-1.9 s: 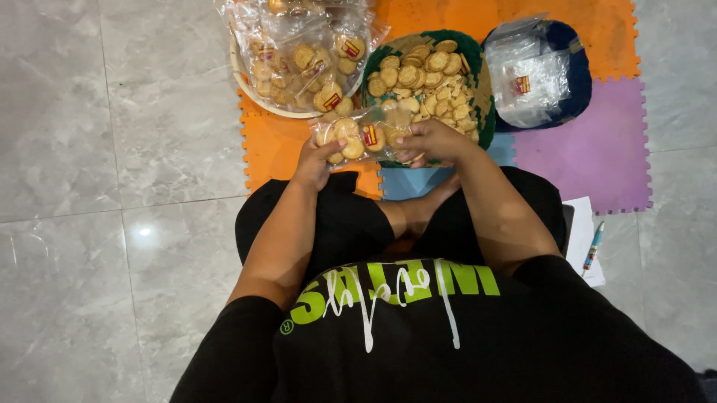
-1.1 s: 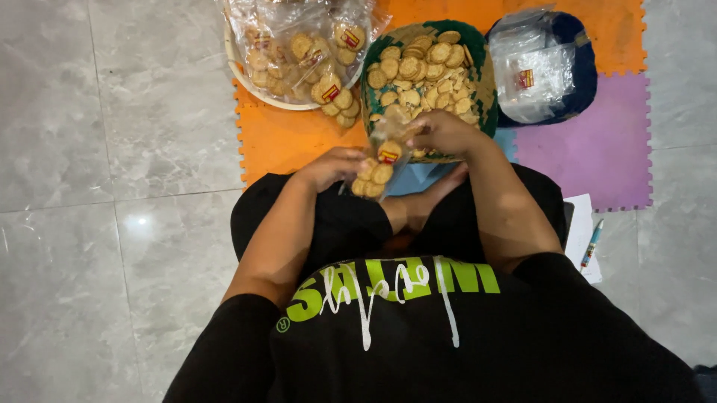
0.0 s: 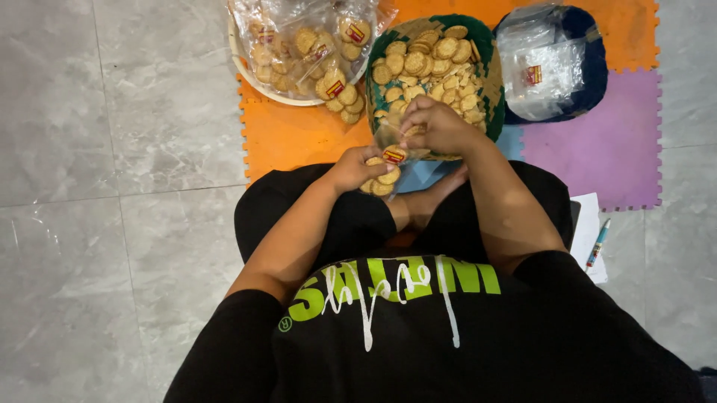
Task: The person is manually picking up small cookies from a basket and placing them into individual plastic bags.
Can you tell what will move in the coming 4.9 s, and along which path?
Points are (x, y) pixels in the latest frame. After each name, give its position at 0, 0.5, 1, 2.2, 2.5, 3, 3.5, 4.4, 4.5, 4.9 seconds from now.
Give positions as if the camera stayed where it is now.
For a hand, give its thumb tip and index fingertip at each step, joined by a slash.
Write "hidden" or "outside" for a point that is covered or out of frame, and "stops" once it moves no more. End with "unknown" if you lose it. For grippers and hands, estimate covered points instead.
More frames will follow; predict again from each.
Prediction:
clear plastic cookie bag with red label: (387, 162) (384, 154) (384, 156) (380, 141) (383, 140) (382, 157) (390, 163) (394, 166) (396, 163) (421, 136)
left hand: (392, 171)/(387, 164) (384, 167)/(379, 159) (388, 171)/(386, 156) (381, 141)/(381, 128) (382, 131)/(382, 131) (382, 119)/(382, 119) (381, 130)/(382, 129) (387, 135)/(388, 135) (387, 135)/(388, 136) (364, 135)/(366, 134)
right hand: (403, 151)/(400, 135) (398, 162)/(397, 150) (401, 162)/(395, 152) (401, 125)/(393, 122) (389, 116)/(396, 78) (388, 118)/(391, 113) (395, 124)/(399, 125) (397, 135)/(403, 132) (401, 135)/(406, 132) (431, 122)/(435, 119)

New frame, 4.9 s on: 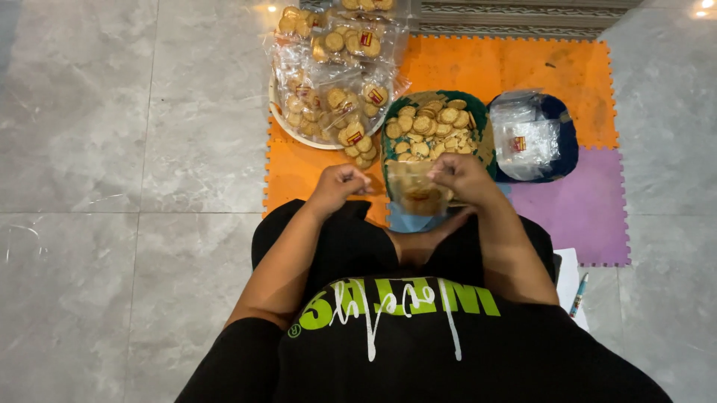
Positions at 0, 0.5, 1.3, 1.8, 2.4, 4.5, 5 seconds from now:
clear plastic cookie bag with red label: (419, 190) (389, 61) outside stops
left hand: (367, 185)/(369, 184) (351, 214)/(347, 210) (355, 222)/(352, 218) (362, 230)/(360, 225) (299, 207)/(281, 166) unknown
right hand: (429, 179)/(432, 176) (433, 55)/(435, 38) (414, 15)/outside (395, 370)/(391, 387) (545, 173)/(550, 158) (559, 104)/(621, 71) (580, 149)/(601, 131)

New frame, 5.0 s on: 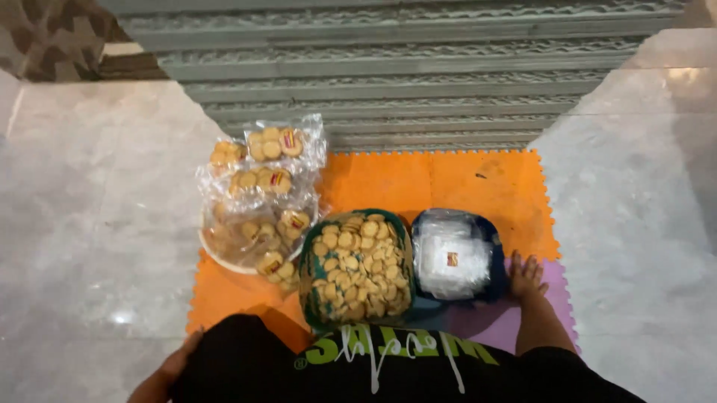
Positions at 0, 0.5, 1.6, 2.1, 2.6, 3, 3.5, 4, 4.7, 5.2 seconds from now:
clear plastic cookie bag with red label: (453, 256) (453, 256) (453, 256) (453, 256) (453, 256) (453, 256) (434, 237) (438, 233) (359, 335) (351, 328)
left hand: (201, 331)/(216, 339) (216, 341)/(209, 342) (235, 329)/(233, 322) (257, 317)/(249, 307) (257, 310)/(248, 299) (259, 321)/(250, 302) (260, 321)/(254, 304) (282, 308)/(275, 295) (364, 259)/(405, 277) (365, 268)/(396, 272)
right hand: (507, 269)/(519, 253) (495, 287)/(515, 271) (493, 304)/(517, 288) (496, 389)/(511, 368) outside/(490, 385) (466, 268)/(473, 255) (450, 275)/(456, 242) (490, 242)/(494, 235) (384, 276)/(380, 247) (383, 297)/(388, 284)

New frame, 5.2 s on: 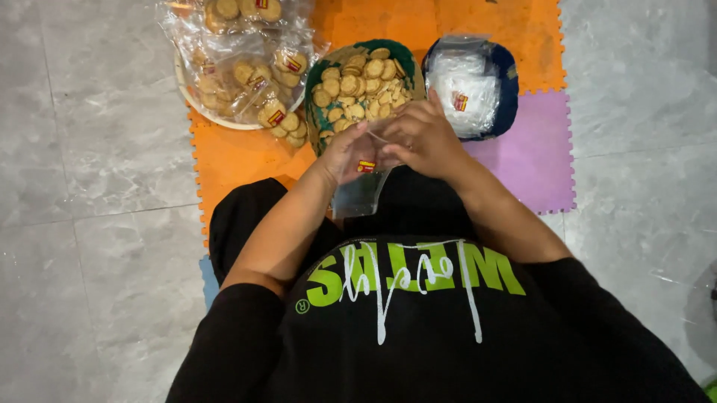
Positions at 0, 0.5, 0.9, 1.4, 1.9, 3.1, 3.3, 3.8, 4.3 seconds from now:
clear plastic cookie bag with red label: (364, 169) (374, 161) (346, 171) (320, 144) (318, 138) (323, 144) (328, 146) (338, 149) (345, 156)
left hand: (361, 116)/(397, 118) (371, 175)/(378, 134) (323, 152)/(347, 142) (291, 130)/(323, 123) (277, 123)/(324, 118) (282, 125)/(330, 124) (290, 124)/(336, 129) (301, 125)/(341, 130) (317, 127)/(358, 137)
right hand: (383, 149)/(389, 134) (391, 153)/(395, 146) (354, 153)/(354, 145) (398, 138)/(398, 135) (379, 93)/(385, 91) (355, 102)/(359, 86) (356, 103)/(357, 88) (383, 115)/(383, 108) (399, 119)/(404, 104)

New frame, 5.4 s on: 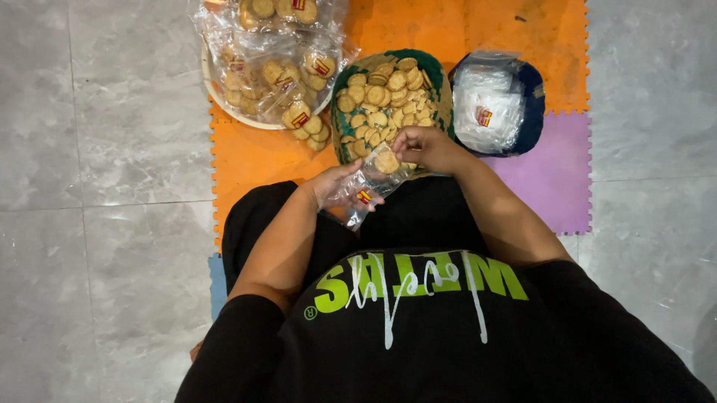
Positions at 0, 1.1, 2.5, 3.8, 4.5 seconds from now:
clear plastic cookie bag with red label: (366, 189) (375, 142) (351, 119) (357, 126) (362, 135)
small round cookie: (387, 162) (347, 146) (323, 121) (331, 126) (336, 131)
left hand: (358, 155)/(386, 172) (359, 162)/(357, 156) (328, 134)/(326, 131) (336, 139)/(332, 132) (340, 146)/(337, 139)
right hand: (396, 158)/(394, 148) (403, 126)/(419, 122) (403, 110)/(405, 102) (418, 113)/(430, 98) (416, 122)/(420, 107)

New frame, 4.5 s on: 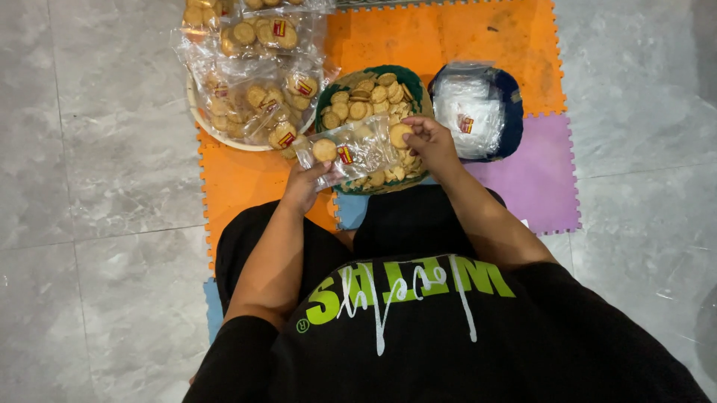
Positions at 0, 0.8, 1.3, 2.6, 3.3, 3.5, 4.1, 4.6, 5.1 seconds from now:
clear plastic cookie bag with red label: (350, 152) (352, 156) (346, 153) (343, 137) stops
small round cookie: (324, 150) (329, 152) (323, 148) (320, 133) stops
small round cookie: (400, 135) (379, 154) (357, 155) (344, 144) (349, 142) (343, 145) (348, 140) (339, 148) (334, 149)
left hand: (329, 164)/(325, 158) (332, 163)/(329, 162) (326, 157)/(324, 155) (322, 143)/(322, 143) (324, 142)/(324, 145) (323, 142)/(324, 145) (322, 141)/(324, 144) (322, 146)/(323, 146) (315, 137)/(320, 142)
right hand: (402, 136)/(405, 122) (375, 161)/(378, 136) (369, 162)/(365, 139) (363, 150)/(353, 131) (364, 151)/(355, 128) (365, 151)/(354, 132) (360, 153)/(353, 125) (362, 157)/(348, 135) (364, 156)/(349, 136)

